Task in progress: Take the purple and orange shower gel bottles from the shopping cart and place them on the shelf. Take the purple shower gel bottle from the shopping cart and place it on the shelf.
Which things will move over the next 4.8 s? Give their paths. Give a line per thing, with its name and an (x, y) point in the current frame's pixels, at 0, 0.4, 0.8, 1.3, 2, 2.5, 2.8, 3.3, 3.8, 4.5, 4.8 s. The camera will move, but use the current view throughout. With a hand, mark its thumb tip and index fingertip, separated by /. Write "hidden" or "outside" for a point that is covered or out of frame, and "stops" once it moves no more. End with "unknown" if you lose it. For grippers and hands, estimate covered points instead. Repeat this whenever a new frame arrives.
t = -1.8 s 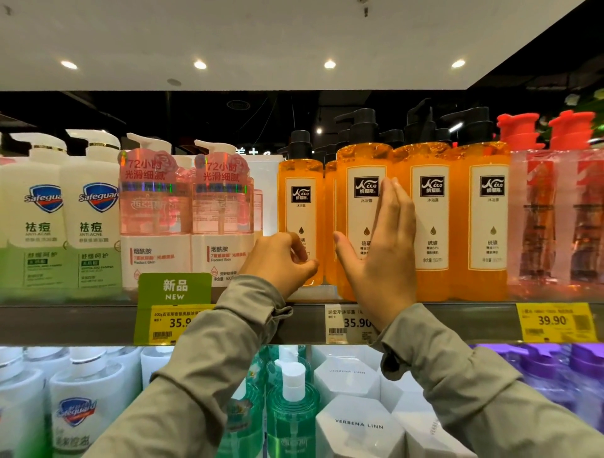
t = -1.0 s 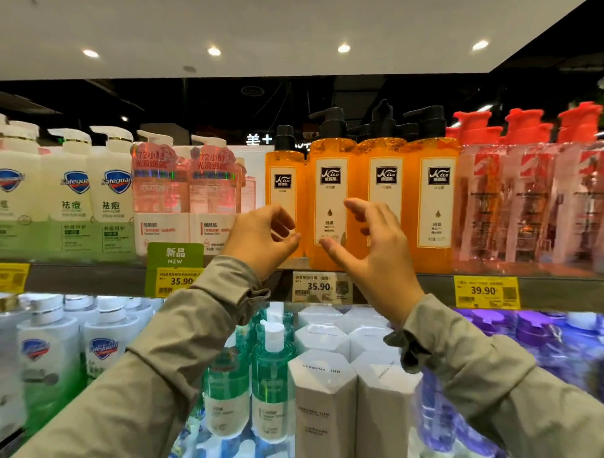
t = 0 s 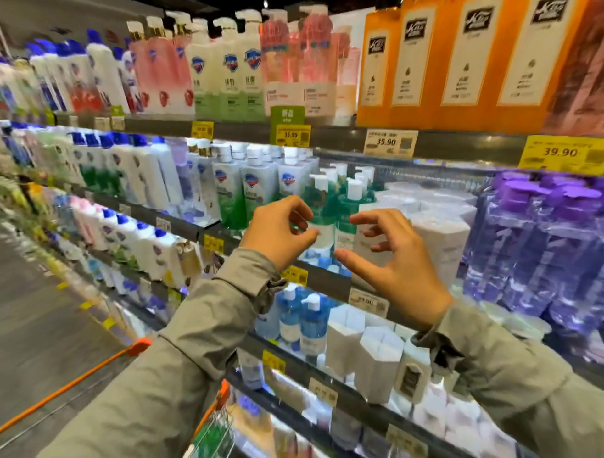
clear purple pump bottle: hidden hidden (174, 420) (174, 420) (174, 420) (174, 420) (174, 420) (172, 423) (168, 422) (166, 428) (160, 435)
left hand: (317, 226)/(310, 218) (214, 317)/(210, 308) (88, 383)/(82, 377) (53, 406)/(47, 401) (97, 454)/(90, 454) outside outside outside outside outside outside
right hand: (336, 250)/(348, 223) (230, 342)/(242, 315) (105, 400)/(118, 371) (92, 395)/(94, 374) (134, 418)/(132, 403) (155, 431)/(158, 405) (157, 431)/(163, 404) (150, 435)/(164, 411) (149, 430)/(158, 414) (142, 437)/(152, 418) (131, 442)/(140, 423)

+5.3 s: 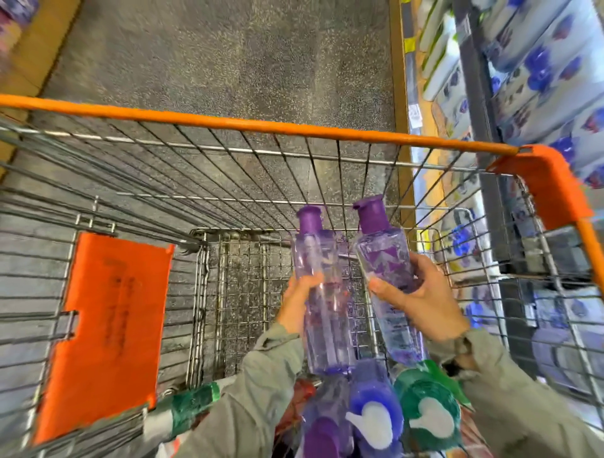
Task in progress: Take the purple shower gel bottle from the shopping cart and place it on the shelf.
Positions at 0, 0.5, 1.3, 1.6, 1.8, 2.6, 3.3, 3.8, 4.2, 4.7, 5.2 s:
clear purple pump bottle: (322, 295) (336, 286) (330, 285) (331, 285) (329, 286) (355, 297) hidden hidden hidden hidden hidden
clear purple pump bottle: (391, 286) (402, 293) (407, 286) (403, 284) (400, 284) (455, 307) hidden hidden hidden hidden hidden
left hand: (328, 268)/(325, 268) (319, 258)/(333, 257) (307, 249)/(326, 259) (335, 257)/(346, 259) (325, 244)/(342, 263) (375, 262)/(367, 242) unknown
right hand: (371, 284)/(390, 254) (384, 287)/(404, 258) (389, 281)/(409, 253) (384, 281)/(406, 251) (379, 282)/(401, 253) (446, 313)/(465, 256) unknown

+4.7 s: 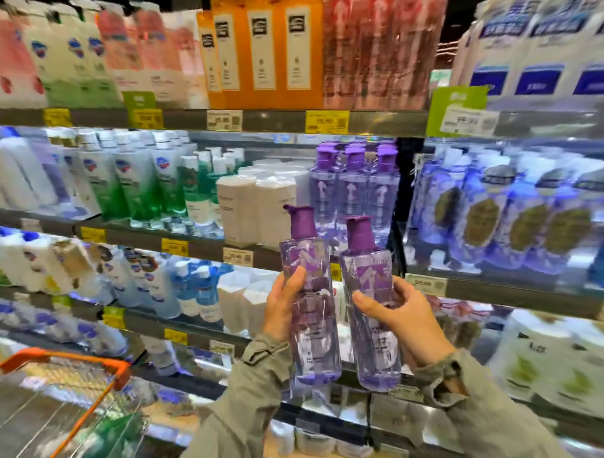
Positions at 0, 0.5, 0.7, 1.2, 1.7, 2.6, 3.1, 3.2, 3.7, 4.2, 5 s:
clear purple pump bottle: (311, 302) (324, 254) (318, 227) (312, 191) (324, 203) (320, 206) stops
clear purple pump bottle: (371, 310) (379, 265) (372, 233) (368, 196) (371, 203) (374, 205) (371, 205) (367, 207) (350, 208) stops
left hand: (315, 266)/(313, 270) (327, 225)/(326, 233) (317, 201)/(316, 209) (317, 188)/(313, 180) (329, 196)/(325, 190) (335, 226)/(307, 199) (333, 224)/(302, 201) (332, 224)/(302, 202) (332, 221)/(303, 203) (333, 221)/(305, 204) (328, 224)/(304, 200)
right hand: (356, 300)/(365, 279) (369, 261)/(374, 245) (360, 234)/(370, 219) (355, 202)/(370, 193) (358, 208)/(375, 199) (364, 207)/(378, 198) (360, 209)/(373, 201) (353, 212)/(368, 201) (339, 215)/(360, 202) (342, 221)/(360, 203) (343, 222)/(365, 201)

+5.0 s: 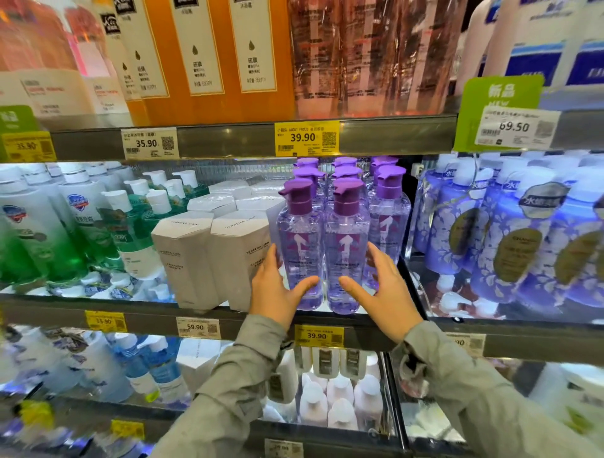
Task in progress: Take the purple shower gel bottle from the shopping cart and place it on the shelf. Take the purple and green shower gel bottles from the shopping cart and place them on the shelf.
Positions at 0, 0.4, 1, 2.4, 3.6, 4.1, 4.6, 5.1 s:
left hand: (319, 277)/(280, 243) (314, 307)/(286, 280) (156, 393)/(135, 384) outside outside outside outside outside
right hand: (341, 278)/(365, 239) (345, 318)/(361, 280) (176, 421)/(186, 378) outside outside outside outside outside

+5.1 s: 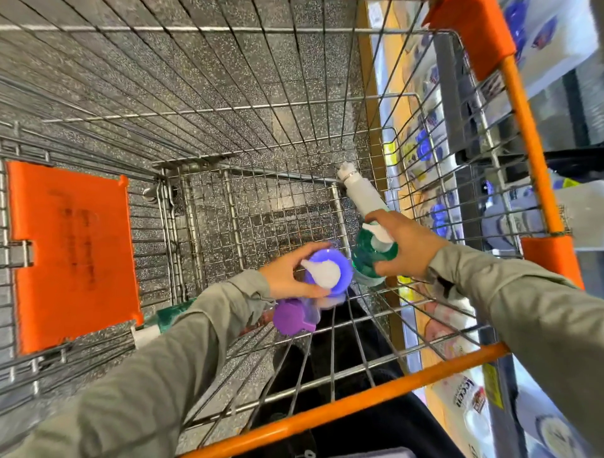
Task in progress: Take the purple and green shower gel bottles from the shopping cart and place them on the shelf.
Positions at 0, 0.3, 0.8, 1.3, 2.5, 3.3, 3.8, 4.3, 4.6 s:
lavender floral bottle with white pump: (327, 275) (327, 278) (325, 278) (330, 252) (262, 229) hidden hidden hidden hidden
green pump bottle with white label: (374, 252) (373, 253) (371, 262) (369, 268) (376, 220) hidden hidden hidden hidden
left hand: (326, 296)/(333, 247) (308, 296)/(331, 239) (331, 310)/(327, 249) (339, 279)/(321, 226) (310, 218)/(272, 152) unknown
right hand: (371, 268)/(362, 220) (370, 261)/(362, 217) (364, 274)/(370, 221) (363, 276)/(370, 232) (331, 196)/(371, 110) unknown

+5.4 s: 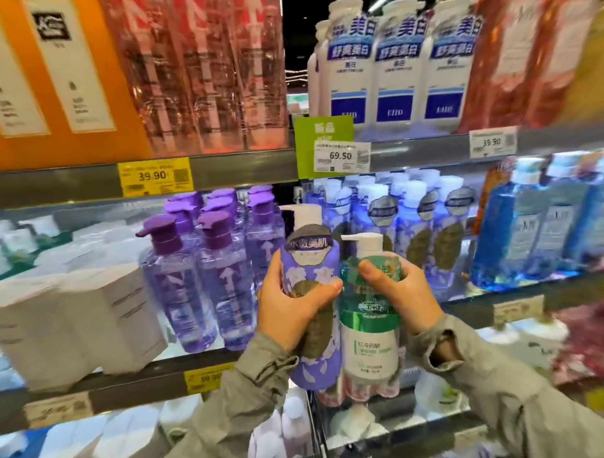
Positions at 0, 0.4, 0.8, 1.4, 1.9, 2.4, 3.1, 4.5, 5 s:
lavender floral bottle with white pump: (311, 307) (356, 279) (367, 256) (360, 263) (350, 263) (340, 254) (337, 251) hidden hidden
green pump bottle with white label: (370, 316) (414, 284) (423, 256) (424, 257) (422, 258) (420, 259) (422, 260) (229, 396) outside
left hand: (340, 287)/(307, 247) (385, 263)/(348, 230) (392, 243)/(355, 214) (382, 256)/(345, 225) (379, 270)/(331, 243) (366, 259)/(321, 234) (359, 269)/(326, 244) (170, 410)/(154, 388) outside
right hand: (356, 270)/(359, 262) (407, 245)/(393, 238) (420, 229)/(403, 215) (427, 236)/(406, 220) (429, 234)/(405, 223) (425, 232)/(404, 223) (428, 233)/(405, 225) (219, 349)/(220, 305) outside

